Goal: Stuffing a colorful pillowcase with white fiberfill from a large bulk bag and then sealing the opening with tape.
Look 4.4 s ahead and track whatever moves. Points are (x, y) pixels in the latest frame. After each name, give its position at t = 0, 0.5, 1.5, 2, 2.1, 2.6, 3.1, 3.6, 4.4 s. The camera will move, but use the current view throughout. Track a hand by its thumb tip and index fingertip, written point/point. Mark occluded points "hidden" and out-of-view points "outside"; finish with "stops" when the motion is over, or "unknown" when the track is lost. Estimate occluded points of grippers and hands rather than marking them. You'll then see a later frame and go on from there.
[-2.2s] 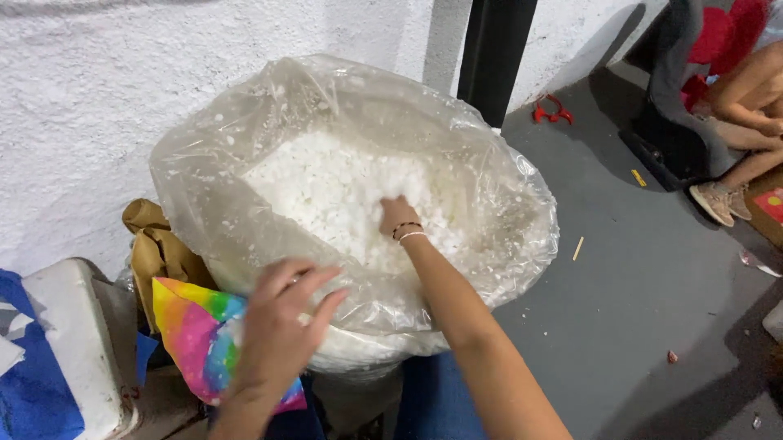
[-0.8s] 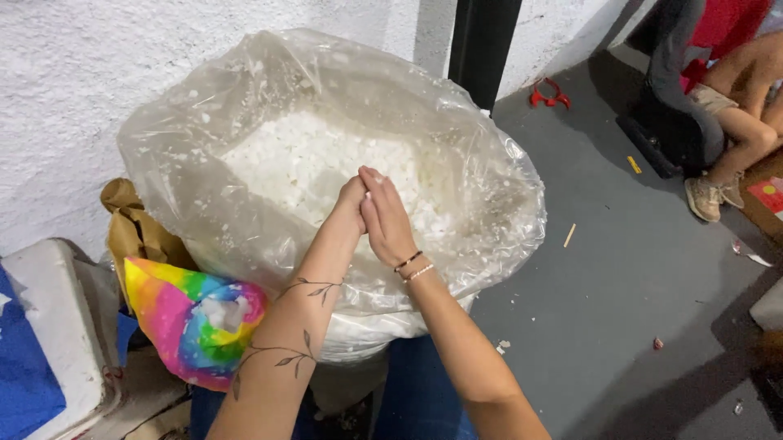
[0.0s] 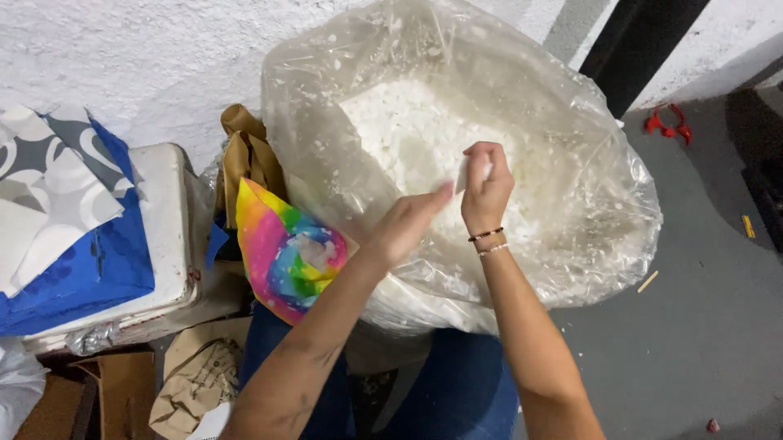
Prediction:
small rainbow pillow: (288, 254) (264, 251) (282, 248) (255, 344) (256, 345) (282, 316) (330, 277) (419, 65) hidden
handful of white fiberfill: (472, 171) (268, 251) hidden hidden hidden hidden hidden hidden hidden
left hand: (442, 188)/(457, 208) (298, 294)/(298, 287) (297, 263)/(307, 261) (239, 255)/(246, 258) (242, 253)/(251, 258) (301, 269)/(300, 268) (404, 129)/(405, 140) (410, 145)/outside unknown
right hand: (478, 149)/(468, 153) (270, 228)/(262, 235) (304, 258)/(281, 247) (289, 368)/(261, 289) (279, 367)/(271, 296) (290, 368)/(291, 286) (356, 241)/(336, 196) outside unknown

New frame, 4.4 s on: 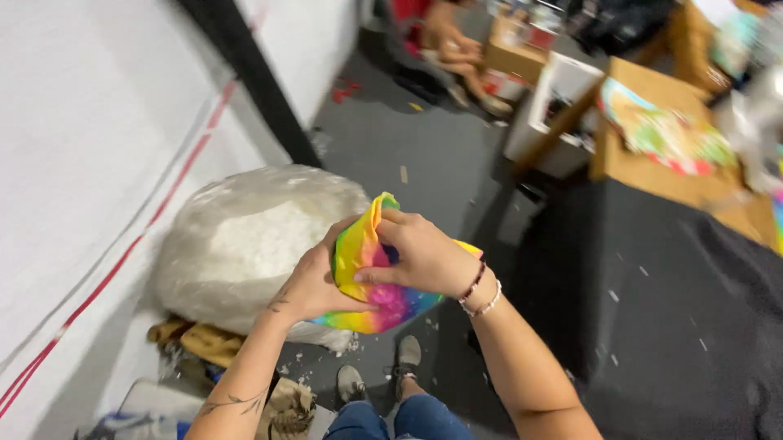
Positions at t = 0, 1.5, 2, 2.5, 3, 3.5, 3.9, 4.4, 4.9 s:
small rainbow pillow: (377, 281) (627, 210) (639, 211) (649, 209) (687, 181) (716, 173) (719, 172) (697, 187) (694, 189)
left hand: (373, 309)/(360, 217) (632, 180)/(590, 183) (634, 174)/(593, 188) (664, 171)/(615, 186) (672, 201)/(641, 174) (725, 170)/(719, 161) (720, 149)/(716, 148) (702, 203)/(666, 183) (683, 182)/(649, 176)
right hand: (357, 281)/(383, 253) (653, 206)/(671, 198) (627, 209)/(626, 187) (653, 204)/(652, 183) (720, 185)/(733, 154) (712, 190)/(714, 167) (719, 189)/(719, 167) (708, 190)/(710, 180) (717, 199)/(714, 172)

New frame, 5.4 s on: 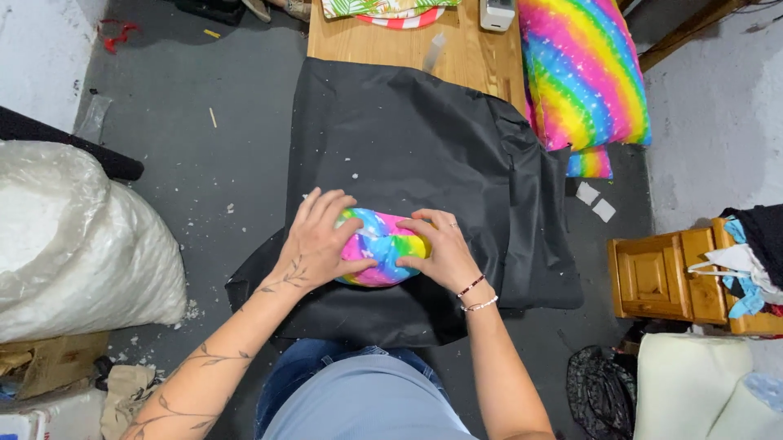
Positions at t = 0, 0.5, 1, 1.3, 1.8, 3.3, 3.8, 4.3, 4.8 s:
small rainbow pillow: (378, 248) (384, 236) (373, 250) (377, 246) (375, 246) (371, 234) (386, 240) (381, 239) (373, 232)
left hand: (373, 260)/(356, 225) (380, 241)/(360, 213) (344, 228)/(327, 241) (364, 228)/(334, 229) (354, 231)/(337, 233) (367, 233)/(347, 217) (366, 255)/(359, 244) (355, 247)/(355, 230) (355, 225)/(339, 216)
right hand: (397, 268)/(400, 226) (398, 227)/(427, 199) (357, 242)/(359, 217) (364, 247)/(364, 219) (361, 245)/(358, 217) (415, 241)/(430, 207) (385, 251)/(391, 217) (397, 246)/(404, 221) (389, 239)/(395, 214)

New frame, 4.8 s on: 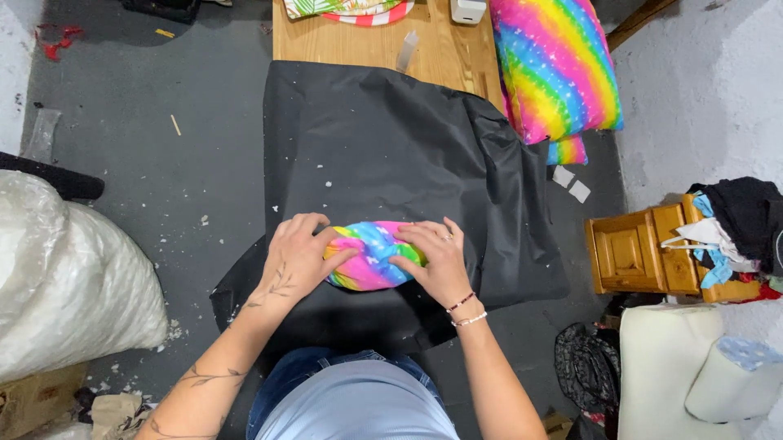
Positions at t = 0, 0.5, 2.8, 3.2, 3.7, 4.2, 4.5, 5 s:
small rainbow pillow: (371, 255) (314, 289) outside (51, 329) (247, 284) (257, 250) (252, 248) (248, 237)
tuft of white fiberfill: hidden hidden (20, 236) (64, 265) (230, 263) (267, 224) (251, 217) (240, 218)
left hand: (352, 250)/(333, 241) (304, 340)/(246, 240) outside (29, 359)/(22, 307) (221, 300)/(241, 252) (251, 216)/(250, 209) (236, 215)/(242, 214) (229, 206)/(237, 210)
right hand: (388, 262)/(393, 235) (353, 304)/(343, 258) (24, 237)/(28, 226) (77, 273)/(75, 249) (231, 265)/(230, 259) (266, 229)/(265, 216) (252, 221)/(249, 208) (244, 226)/(235, 216)

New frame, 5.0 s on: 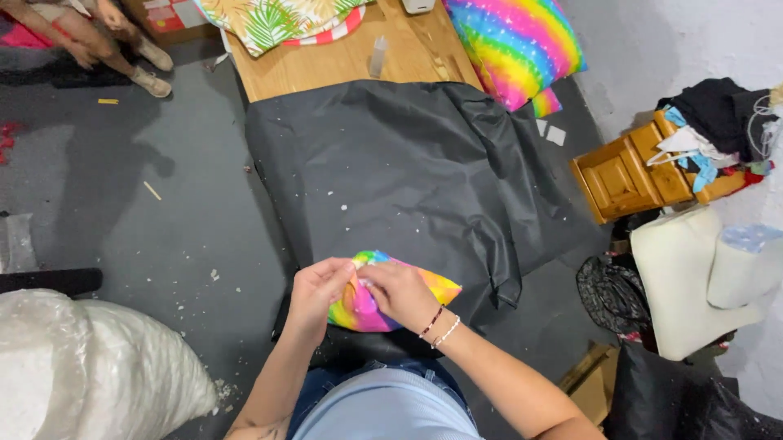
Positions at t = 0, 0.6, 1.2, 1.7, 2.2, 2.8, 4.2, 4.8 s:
small rainbow pillow: (382, 296) (365, 293) (375, 294) (361, 290) (358, 296) (349, 293) (349, 298) (349, 302)
tuft of white fiberfill: (366, 279) (348, 273) (345, 292) (349, 276) hidden hidden hidden hidden
left hand: (348, 269)/(355, 270) (331, 265)/(340, 269) (377, 349)/(337, 263) (355, 301)/(343, 287) (342, 288)/(331, 295) (333, 320)/(332, 278) (331, 300)/(317, 276) (330, 283)/(314, 281)
right hand: (372, 285)/(361, 278) (374, 278)/(341, 268) (363, 288)/(353, 290) (368, 284)/(355, 284) (350, 301)/(343, 289) (348, 315)/(343, 282) (341, 304)/(348, 283) (340, 299)/(339, 284)

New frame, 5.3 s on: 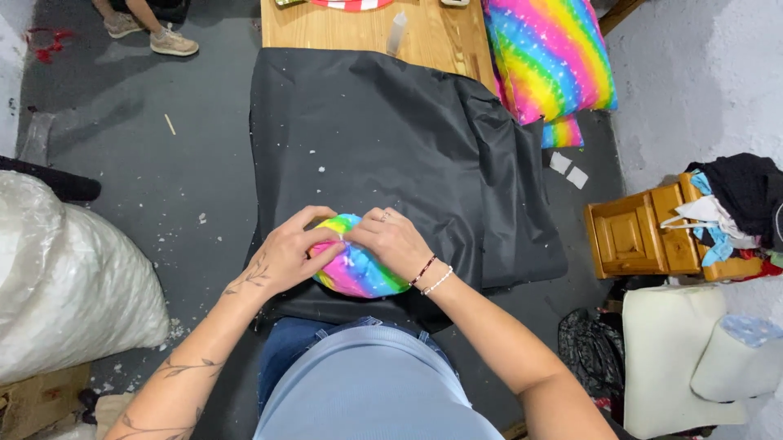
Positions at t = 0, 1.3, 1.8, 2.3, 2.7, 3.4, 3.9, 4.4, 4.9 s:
small rainbow pillow: (357, 259) (349, 225) (324, 236) stops
translucent plastic needle case: (396, 35) hidden (309, 86) (321, 124) (318, 132) (301, 131) (308, 127) (323, 137) (316, 131)
translucent plastic case lid: hidden hidden hidden (336, 120) (398, 143) stops
needle with white thread: hidden hidden hidden hidden hidden hidden hidden (357, 151) (368, 164)
left hand: (334, 246)/(335, 244) (305, 235)/(310, 234) (306, 199)/(288, 170) (312, 169)/(318, 152) (309, 159)/(319, 146) (291, 149)/(314, 142) (310, 161)/(318, 143) (328, 171)/(330, 154) (326, 162)/(325, 145)
right hand: (351, 238)/(351, 238) (357, 64)/(363, 26) (325, 138)/(327, 118) (339, 151)/(340, 132) (371, 162)/(367, 152) (332, 168)/(341, 160) (342, 152)/(345, 146) (364, 149)/(371, 145) (384, 174)/(384, 166)

